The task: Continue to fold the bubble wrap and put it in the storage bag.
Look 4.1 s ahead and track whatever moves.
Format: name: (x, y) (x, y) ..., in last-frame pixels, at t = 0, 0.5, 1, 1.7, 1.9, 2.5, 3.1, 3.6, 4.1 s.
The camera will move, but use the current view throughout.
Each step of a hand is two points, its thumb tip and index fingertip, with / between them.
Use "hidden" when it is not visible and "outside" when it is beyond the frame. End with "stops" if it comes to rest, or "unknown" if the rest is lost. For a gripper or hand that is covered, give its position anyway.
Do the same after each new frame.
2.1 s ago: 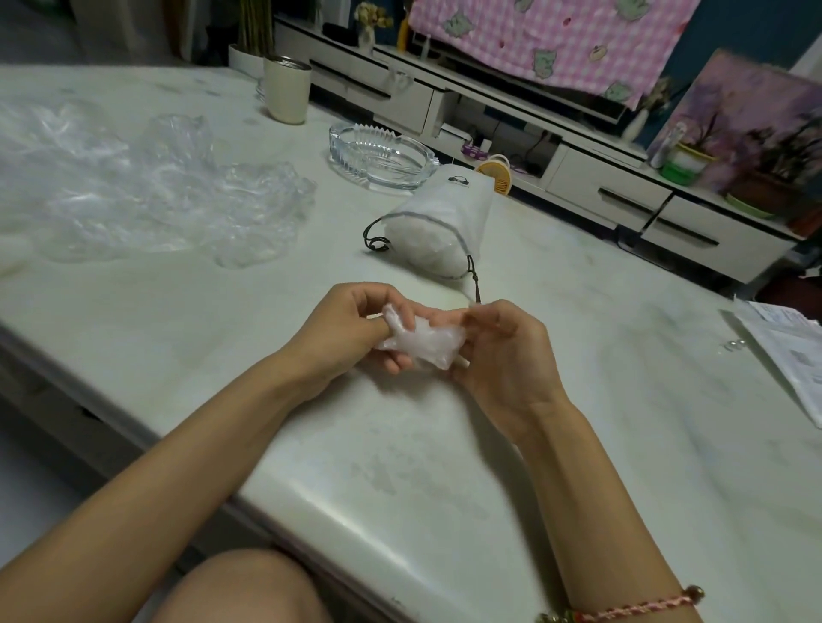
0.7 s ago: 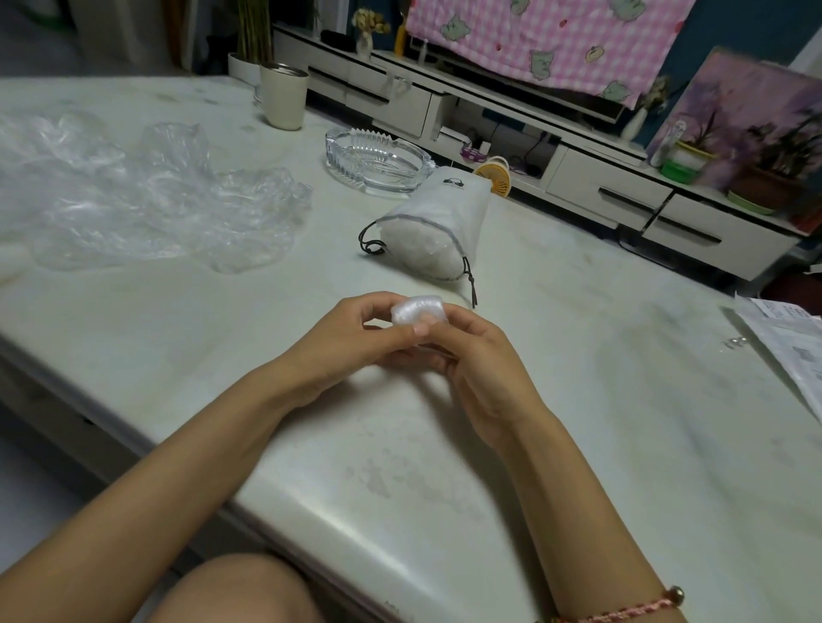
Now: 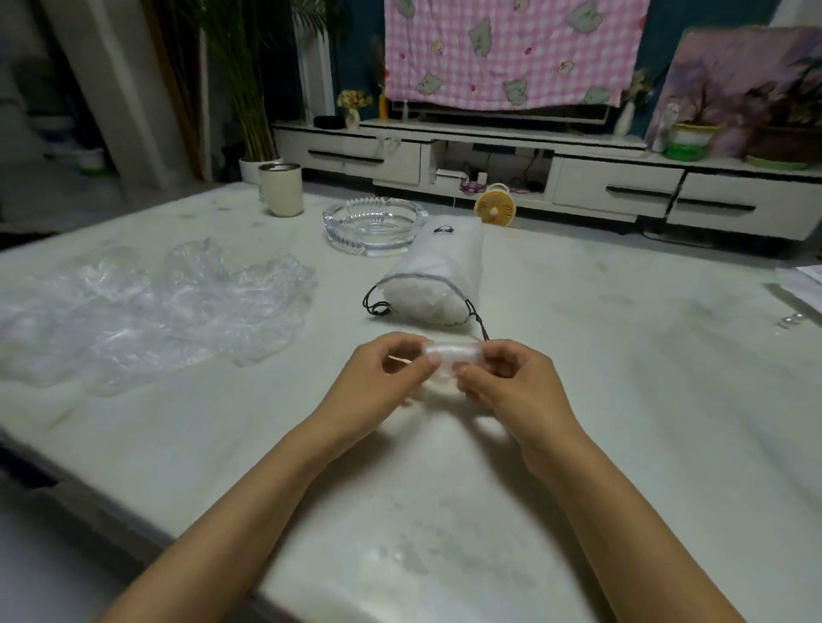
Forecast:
white drawstring storage bag: (437, 270) (443, 270) (467, 316) (478, 285) (470, 281) stops
clear plastic wrap piece: hidden hidden hidden hidden hidden (306, 362) (359, 467) (423, 454) (403, 449)
clear plastic wrap piece: (238, 293) (238, 293) (238, 293) (238, 293) (238, 293) (295, 312) (332, 322) (308, 313) (308, 313)
left hand: (435, 355)/(436, 351) (403, 269)/(397, 270) (491, 347)/(475, 355) (423, 329)/(441, 309) (344, 321)/(338, 287) (331, 389)/(345, 378) (349, 386)/(359, 359) (366, 424)/(333, 368) (386, 541)/(393, 437)
right hand: (454, 369)/(461, 358) (464, 347)/(470, 347) (491, 345)/(526, 313) (501, 357)/(497, 310) (486, 358)/(480, 321) (466, 366)/(456, 328) (371, 442)/(370, 403) (487, 430)/(485, 379) (450, 510)/(460, 509)

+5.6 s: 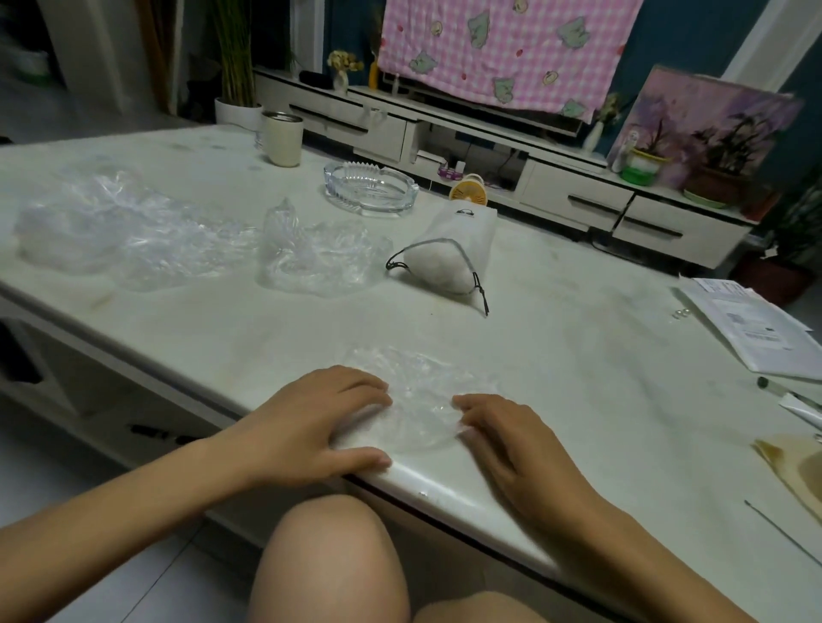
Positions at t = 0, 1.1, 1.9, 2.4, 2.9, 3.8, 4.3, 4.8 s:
clear plastic wrap piece: (414, 398) (418, 373) (469, 374) (457, 378) (430, 344) (449, 321) (453, 335) (460, 342)
left hand: (389, 452)/(389, 400) (409, 329)/(365, 331) (457, 323)/(454, 326) (465, 337)/(481, 339) (423, 311)/(435, 317) (451, 320)/(447, 318) (426, 333)/(436, 324) (441, 321)/(452, 333)
right hand: (459, 428)/(452, 431) (459, 343)/(463, 317) (463, 330)/(452, 319) (481, 339)/(464, 317) (440, 369)/(416, 322) (450, 328)/(476, 305) (475, 335)/(464, 326) (455, 360)/(454, 340)

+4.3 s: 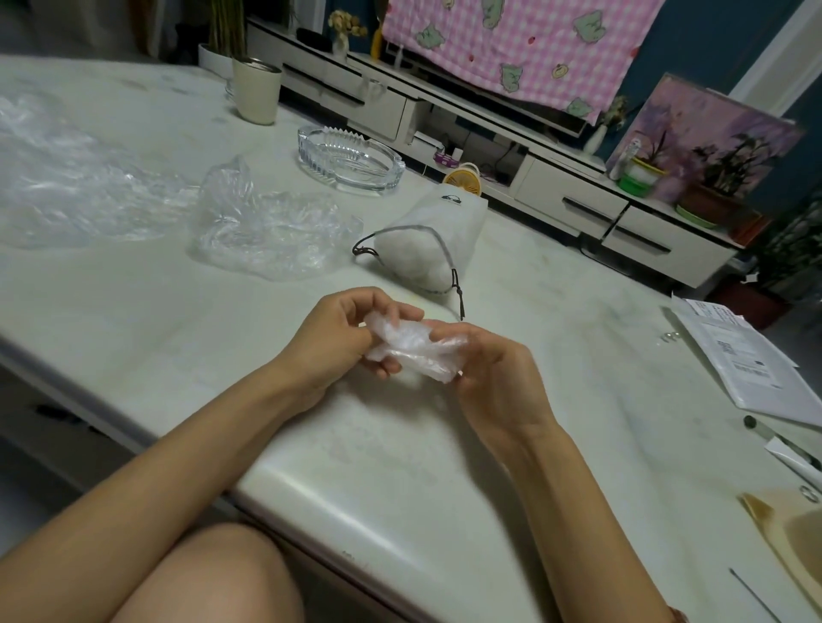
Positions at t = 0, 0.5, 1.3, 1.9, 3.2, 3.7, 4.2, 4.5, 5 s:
white drawstring storage bag: (435, 238) (435, 238) (435, 238) (435, 238) (495, 292) (453, 244) stops
clear plastic wrap piece: (416, 347) (424, 355) (419, 346) (453, 331) hidden hidden hidden hidden hidden
clear plastic wrap piece: (271, 226) (271, 226) (271, 226) (271, 226) (271, 226) (271, 226) (323, 263) (366, 320) (363, 342)
left hand: (386, 339)/(396, 331) (402, 329)/(415, 344) (415, 318)/(424, 349) (409, 284)/(412, 286) (532, 335)/(535, 330) (395, 246)/(384, 204) (353, 299)/(359, 274) (487, 366)/(440, 371) (372, 363)/(353, 296)
right hand: (443, 350)/(429, 339) (416, 375)/(418, 350) (409, 351)/(409, 340) (457, 340)/(479, 322) (542, 330)/(551, 308) (485, 325)/(487, 298) (481, 306)/(477, 299) (480, 307)/(480, 295) (389, 365)/(410, 317)

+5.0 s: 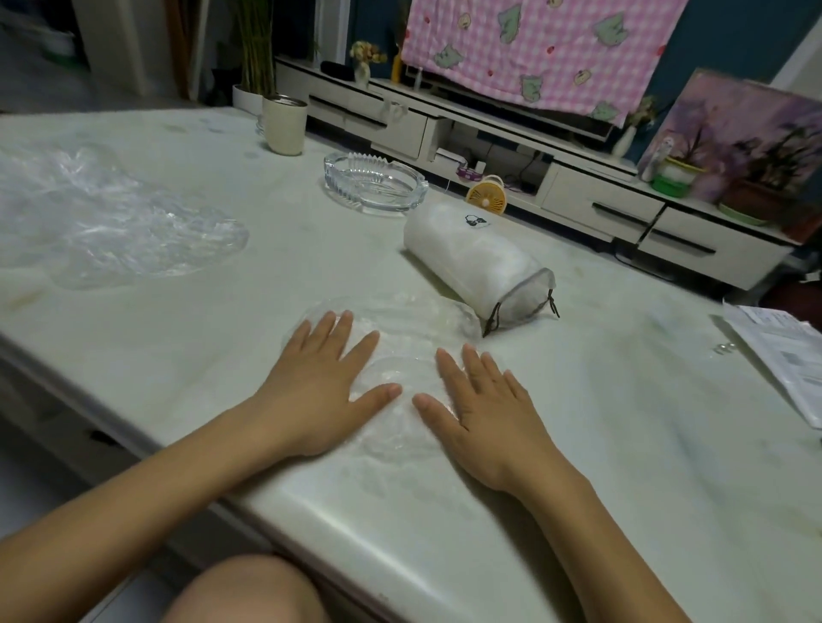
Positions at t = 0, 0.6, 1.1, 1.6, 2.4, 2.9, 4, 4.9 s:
clear plastic wrap piece: (392, 370) (408, 406) (401, 403) (408, 408) (411, 362) (415, 364) (462, 431) (409, 390)
left hand: (402, 393)/(380, 321) (408, 397)/(388, 324) (405, 423)/(405, 343) (370, 454)/(376, 423) (356, 319)/(328, 359) (352, 314)/(321, 311) (449, 347)/(437, 360) (413, 347)/(434, 348)
right hand: (419, 392)/(439, 341) (415, 379)/(421, 335) (397, 402)/(400, 343) (407, 515)/(405, 427) (471, 373)/(469, 381) (501, 347)/(512, 360) (465, 354)/(458, 357) (404, 436)/(392, 339)

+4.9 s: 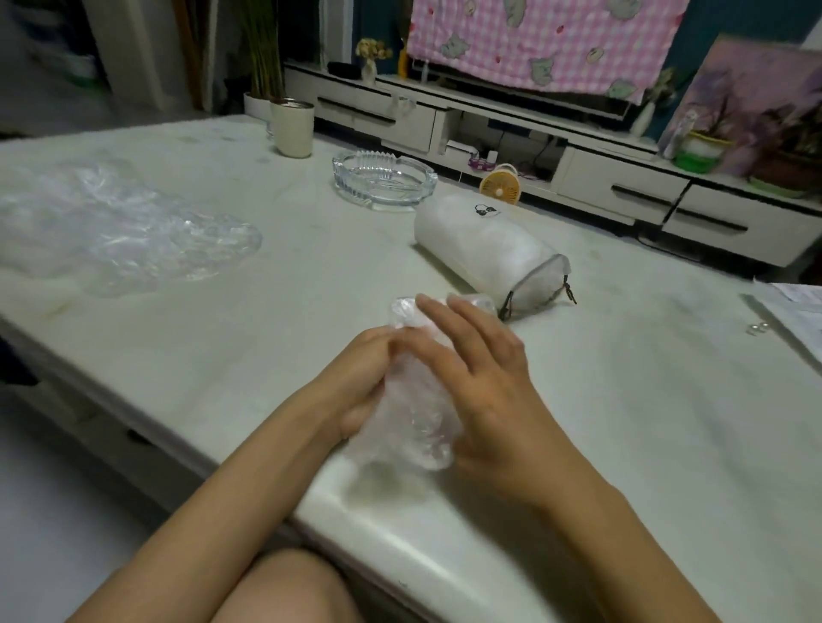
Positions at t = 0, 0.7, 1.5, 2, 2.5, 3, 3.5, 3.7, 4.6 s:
white drawstring storage bag: (489, 253) (489, 253) (489, 253) (489, 253) (489, 253) (489, 253) (489, 253) (488, 244) (501, 288)
clear plastic wrap piece: (419, 383) (449, 365) (451, 371) (460, 396) (453, 388) (461, 364) (537, 326) (568, 328) hidden
left hand: (422, 340)/(442, 341) (458, 341)/(454, 344) (429, 380)/(444, 349) (436, 378)/(469, 377) (436, 370)/(453, 350) (464, 323)/(476, 359) (523, 314)/(509, 297) (525, 280)/(509, 237) (533, 369)/(535, 324)
right hand: (416, 429)/(399, 334) (432, 369)/(445, 398) (466, 385)/(448, 380) (466, 415)/(456, 383) (458, 396)/(461, 394) (461, 359)/(457, 354) (541, 343)/(565, 324) (569, 336)/(571, 320) (562, 329)/(584, 315)

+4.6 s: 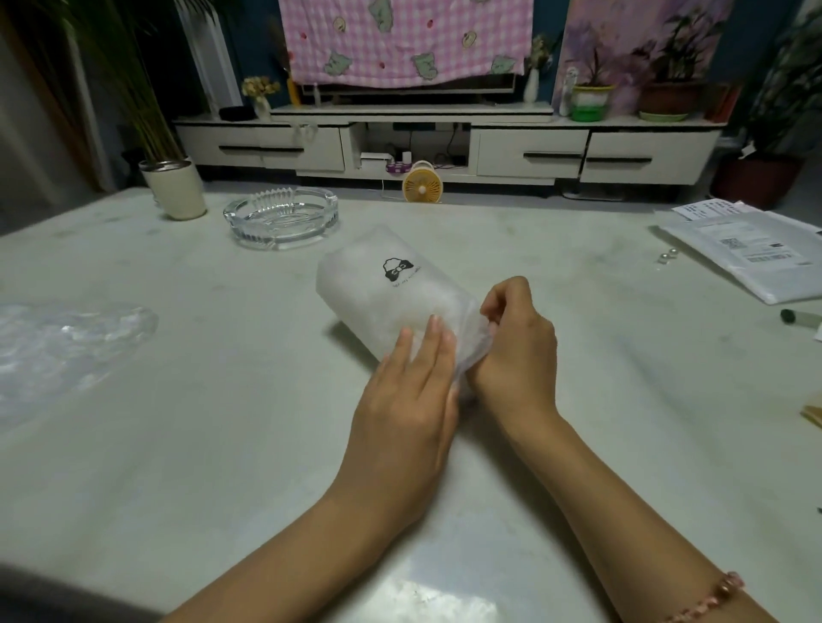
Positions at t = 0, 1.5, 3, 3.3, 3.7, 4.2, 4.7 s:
white drawstring storage bag: (401, 302) (351, 282) stops
clear plastic wrap piece: (71, 344) (199, 477) (241, 452) (266, 446) (321, 485) (357, 439) (337, 455)
left hand: (446, 378)/(441, 330) (232, 560)/(256, 521) (157, 436)/(144, 453) (187, 448)/(146, 493) (256, 448)/(218, 454) (300, 386)/(307, 383) (295, 391)/(328, 393)
right hand: (473, 324)/(487, 306) (333, 399)/(308, 392) (261, 401)/(303, 417) (324, 379)/(344, 375) (247, 457)/(248, 423) (301, 392)/(308, 383) (329, 403)/(295, 416)

